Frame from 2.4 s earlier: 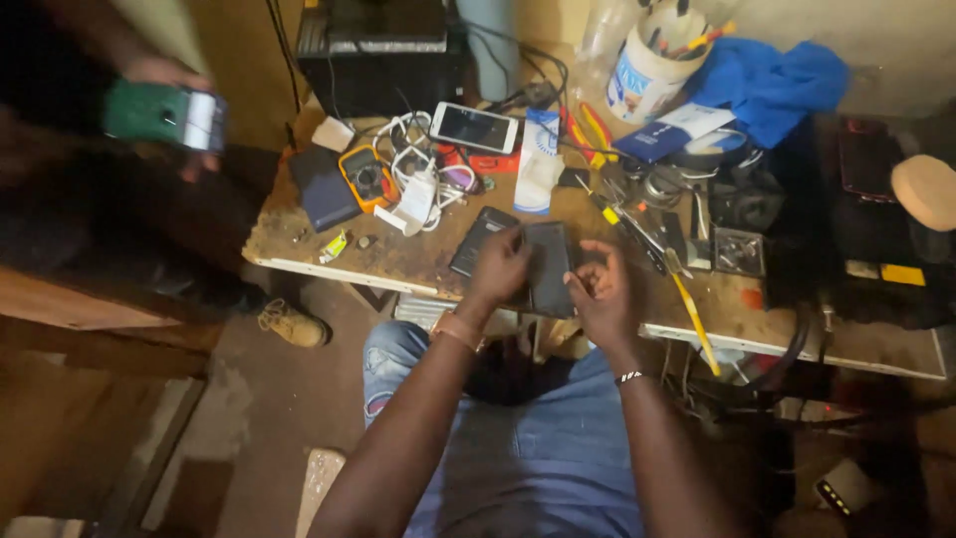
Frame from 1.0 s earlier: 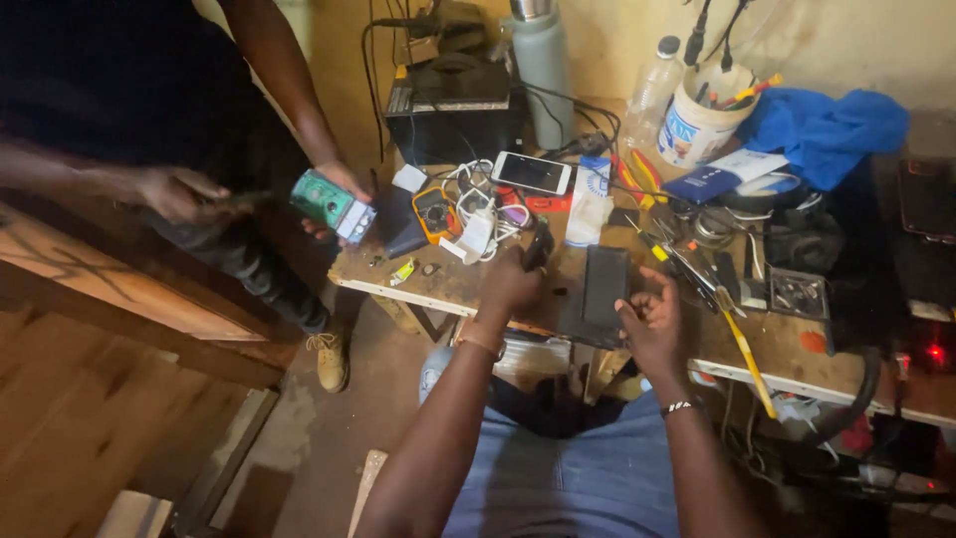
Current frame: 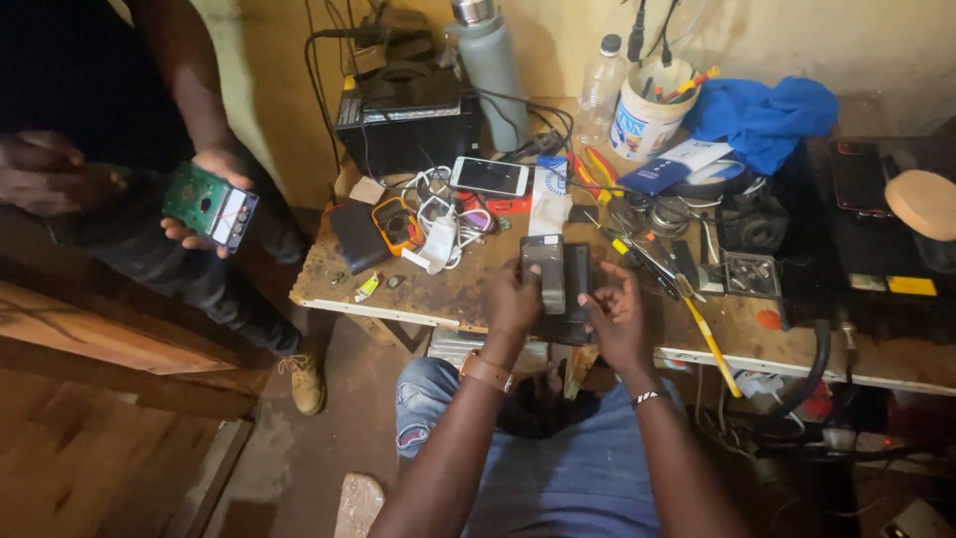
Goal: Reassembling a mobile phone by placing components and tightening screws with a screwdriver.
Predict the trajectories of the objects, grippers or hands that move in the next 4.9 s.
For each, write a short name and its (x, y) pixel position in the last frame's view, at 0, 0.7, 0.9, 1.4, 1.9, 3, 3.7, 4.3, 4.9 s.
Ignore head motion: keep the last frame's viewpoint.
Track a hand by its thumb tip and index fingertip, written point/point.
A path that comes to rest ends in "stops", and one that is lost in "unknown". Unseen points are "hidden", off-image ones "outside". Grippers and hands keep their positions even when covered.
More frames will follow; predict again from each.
black smartphone with a white sticker on its screen: (544, 273) (566, 269) (567, 269) (571, 274) (577, 275) (561, 276) (573, 270) (564, 280) (581, 279)
left hand: (541, 265)/(535, 260) (563, 264)/(550, 257) (565, 265)/(553, 256) (568, 268)/(556, 256) (581, 246)/(547, 254) (552, 231)/(552, 230) (546, 231)/(556, 222) (553, 240)/(556, 243) (586, 240)/(581, 212)
right hand: (583, 297)/(603, 267) (586, 295)/(591, 270) (590, 293)/(592, 266) (589, 294)/(595, 265) (590, 299)/(600, 264) (585, 300)/(583, 282) (577, 308)/(592, 274) (590, 294)/(579, 271) (577, 303)/(573, 292)

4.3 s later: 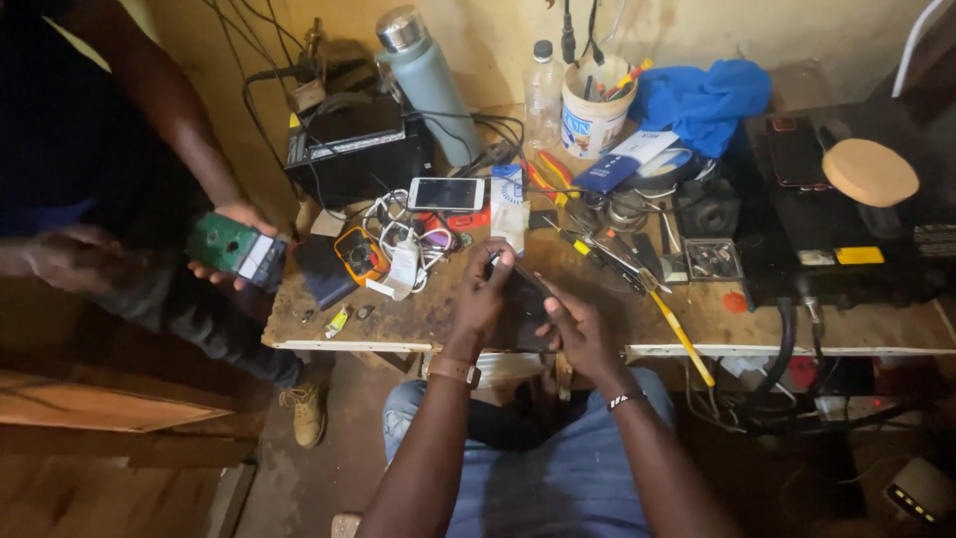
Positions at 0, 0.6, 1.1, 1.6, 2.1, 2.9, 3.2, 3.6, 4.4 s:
black smartphone with a white sticker on its screen: (524, 290) (538, 287) (549, 287) (577, 288) (566, 283) stops
left hand: (507, 252)/(511, 254) (531, 251)/(525, 223) (514, 298)/(497, 258) (376, 463)/(368, 437) (393, 503)/(370, 490) (391, 511)/(375, 497) (390, 502)/(375, 499) (389, 505)/(373, 497) (569, 340)/(534, 228)
right hand: (552, 301)/(539, 278) (541, 310)/(538, 299) (555, 293)/(561, 268) (596, 280)/(563, 267) (593, 263)/(552, 254) (594, 267)/(555, 253) (597, 263)/(551, 267) (587, 268)/(556, 241) (593, 261)/(568, 270)

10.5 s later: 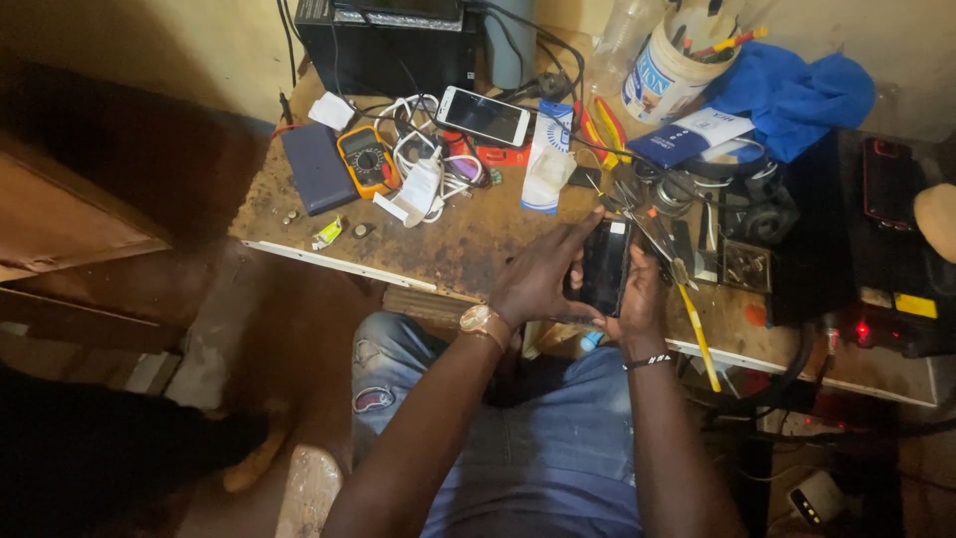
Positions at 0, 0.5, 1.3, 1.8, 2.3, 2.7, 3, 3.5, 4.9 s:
black smartphone with a white sticker on its screen: (603, 266) (604, 266) (591, 246) (580, 255) (579, 259) (572, 259) (563, 252) (563, 249) (543, 247)
left hand: (607, 326)/(602, 206) (606, 323)/(600, 208) (610, 270)/(592, 211) (600, 274)/(570, 199) (599, 279)/(567, 203) (589, 279)/(559, 201) (582, 294)/(553, 199) (573, 285)/(551, 199) (555, 265)/(530, 189)
right hand: (637, 242)/(601, 242) (634, 241)/(599, 246) (646, 253)/(609, 232) (596, 299)/(593, 261) (588, 306)/(593, 257) (579, 312)/(576, 257) (568, 308)/(565, 262) (574, 292)/(570, 242) (545, 295)/(536, 227)

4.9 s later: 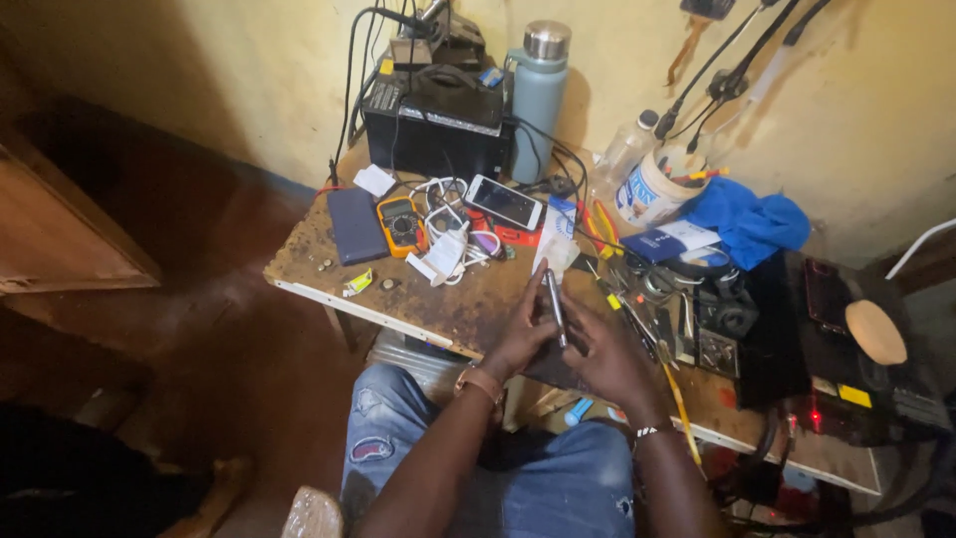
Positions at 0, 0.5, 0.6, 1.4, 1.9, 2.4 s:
right hand: (558, 348)/(553, 289) (570, 354)/(559, 307) (572, 352)/(560, 309) (573, 358)/(562, 313) (573, 359)/(557, 313) (591, 343)/(592, 310)

